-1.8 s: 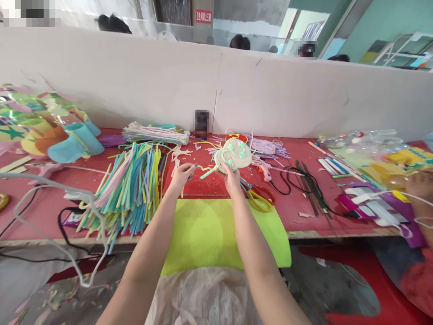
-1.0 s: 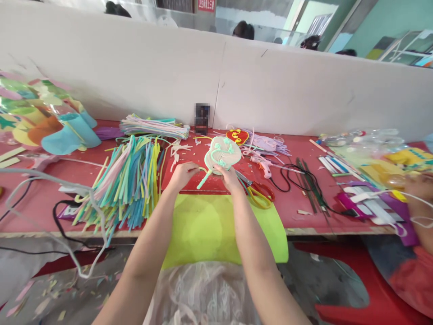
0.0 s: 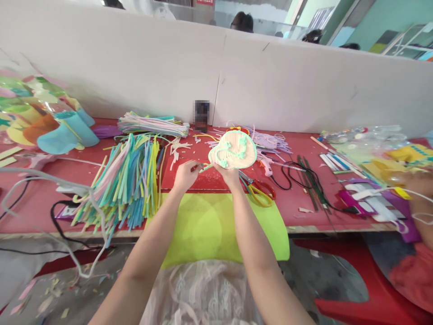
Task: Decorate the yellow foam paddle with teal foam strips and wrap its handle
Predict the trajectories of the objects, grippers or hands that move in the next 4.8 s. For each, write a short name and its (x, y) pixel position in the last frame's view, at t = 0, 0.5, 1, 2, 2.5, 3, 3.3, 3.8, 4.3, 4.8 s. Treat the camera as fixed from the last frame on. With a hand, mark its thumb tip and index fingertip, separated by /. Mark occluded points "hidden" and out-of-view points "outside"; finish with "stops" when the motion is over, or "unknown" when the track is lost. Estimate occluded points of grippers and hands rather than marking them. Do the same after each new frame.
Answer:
thin yellow wrapping strip: (202, 166) (212, 167) (213, 168) (178, 172) (177, 173) (184, 177) (187, 178) (201, 176) (204, 171) (204, 170)
left hand: (201, 166)/(203, 168) (213, 172)/(216, 172) (215, 174)/(217, 176) (200, 164)/(202, 164) (200, 165)/(202, 166) (207, 170)/(211, 166) (212, 173)/(215, 171) (211, 172)/(213, 174) (204, 173)/(206, 172) (203, 168)/(201, 174)
right hand: (215, 165)/(219, 154) (219, 161)/(221, 155) (218, 161)/(219, 159) (211, 166)/(213, 157) (211, 166)/(212, 159) (216, 162)/(218, 156) (219, 161)/(221, 155) (219, 161)/(218, 157) (218, 166)/(218, 157) (216, 172)/(215, 161)

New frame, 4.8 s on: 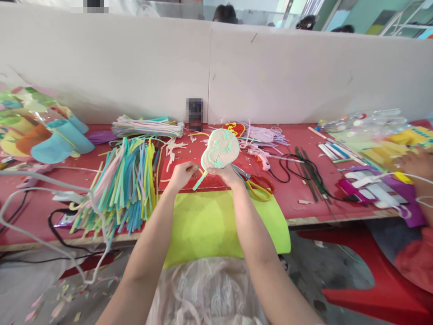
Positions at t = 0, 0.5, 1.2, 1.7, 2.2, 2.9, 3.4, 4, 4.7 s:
pale yellow paddle with teal decorations: (221, 151) (226, 148) (233, 148) (231, 149) (223, 149) (226, 148) (235, 147) (233, 149) (228, 147)
left hand: (198, 167)/(197, 173) (196, 164)/(198, 167) (205, 170)/(206, 173) (209, 170)/(209, 172) (200, 170)/(199, 172) (196, 164)/(195, 167) (205, 169)/(205, 171) (207, 171)/(208, 171) (199, 165)/(199, 167)
right hand: (210, 170)/(209, 159) (209, 162)/(213, 152) (213, 158)/(221, 148) (215, 159)/(216, 156) (212, 167)/(214, 159) (211, 164)/(213, 155) (215, 158)/(219, 152) (216, 158)/(218, 155) (214, 165)/(217, 158)

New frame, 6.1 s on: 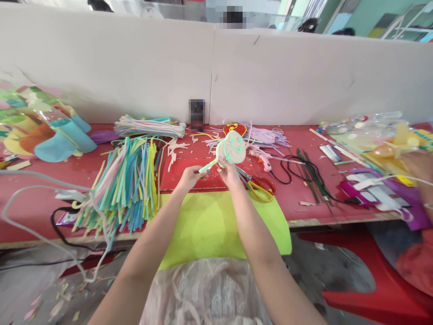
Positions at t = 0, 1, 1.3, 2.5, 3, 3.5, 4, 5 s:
pale yellow paddle with teal decorations: (231, 150) (238, 149) (241, 148) (239, 149) (234, 150) (229, 148) (237, 148) (232, 150)
left hand: (210, 172)/(209, 173) (207, 169)/(207, 173) (207, 167)/(208, 170) (209, 169)/(209, 172) (208, 169)/(207, 172) (199, 165)/(199, 168) (205, 169)/(206, 171) (210, 171)/(210, 175)

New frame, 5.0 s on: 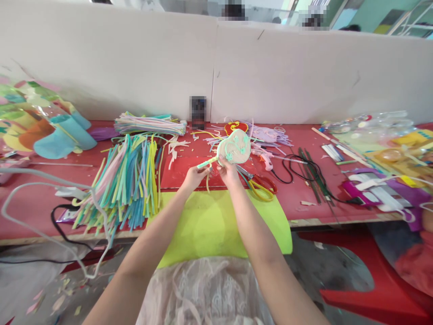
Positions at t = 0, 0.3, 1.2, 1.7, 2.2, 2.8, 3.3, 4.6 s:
thin yellow wrapping strip: (208, 177) (206, 169) (201, 164) (206, 165) (206, 174) (204, 170) (209, 171) (203, 170)
left hand: (211, 169)/(211, 174) (206, 165)/(206, 171) (199, 163)/(201, 166) (206, 168)/(209, 168) (210, 168)/(210, 170) (203, 170)/(206, 169) (210, 177)/(211, 177) (203, 169)/(201, 174)
right hand: (219, 158)/(220, 155) (222, 158)/(223, 154) (216, 159)/(220, 154) (220, 156)/(226, 148) (222, 156)/(225, 152) (226, 156)/(227, 153) (226, 156)/(229, 150) (216, 163)/(217, 158)

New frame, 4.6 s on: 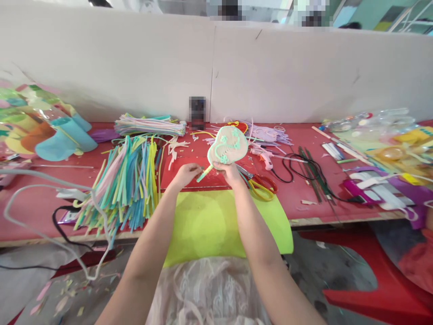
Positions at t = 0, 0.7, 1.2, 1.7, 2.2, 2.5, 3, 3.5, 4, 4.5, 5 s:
pale yellow paddle with teal decorations: (228, 147) (235, 146) (240, 147) (230, 149) (229, 146) (232, 146) (232, 146) (233, 146) (236, 146) (239, 148) (223, 152)
left hand: (203, 169)/(201, 174) (201, 166)/(204, 166) (206, 166)/(208, 168) (209, 175)/(209, 178) (201, 169)/(200, 170) (198, 165)/(200, 167) (199, 165)/(201, 166) (200, 165)/(201, 167) (202, 166)/(203, 168) (207, 167)/(209, 172) (212, 177)/(210, 180)
right hand: (215, 163)/(217, 158) (215, 159)/(219, 152) (220, 156)/(227, 148) (221, 159)/(225, 155) (216, 163)/(217, 159) (216, 159)/(217, 155) (216, 160)/(218, 157) (215, 159)/(218, 153) (216, 157)/(221, 151) (219, 157)/(225, 150) (219, 161)/(220, 157)

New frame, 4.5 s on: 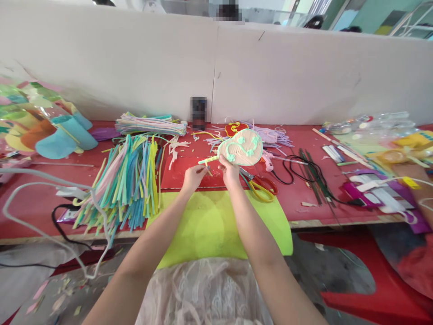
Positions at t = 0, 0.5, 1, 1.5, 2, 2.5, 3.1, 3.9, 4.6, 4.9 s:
pale yellow paddle with teal decorations: (240, 149) (224, 153) (231, 149) (233, 148) (235, 147) (239, 147) (242, 148) (230, 150) (240, 147) (243, 148)
thin yellow wrapping strip: (207, 168) (209, 176) (205, 171) (199, 164) (200, 163) (203, 164) (207, 167) (206, 169) (203, 165) (205, 162)
left hand: (208, 168)/(210, 173) (213, 178)/(211, 180) (206, 171)/(203, 173) (200, 163)/(199, 168) (200, 163)/(199, 169) (201, 164)/(201, 167) (211, 170)/(211, 173) (206, 166)/(205, 171) (200, 164)/(201, 168) (204, 166)/(205, 169)

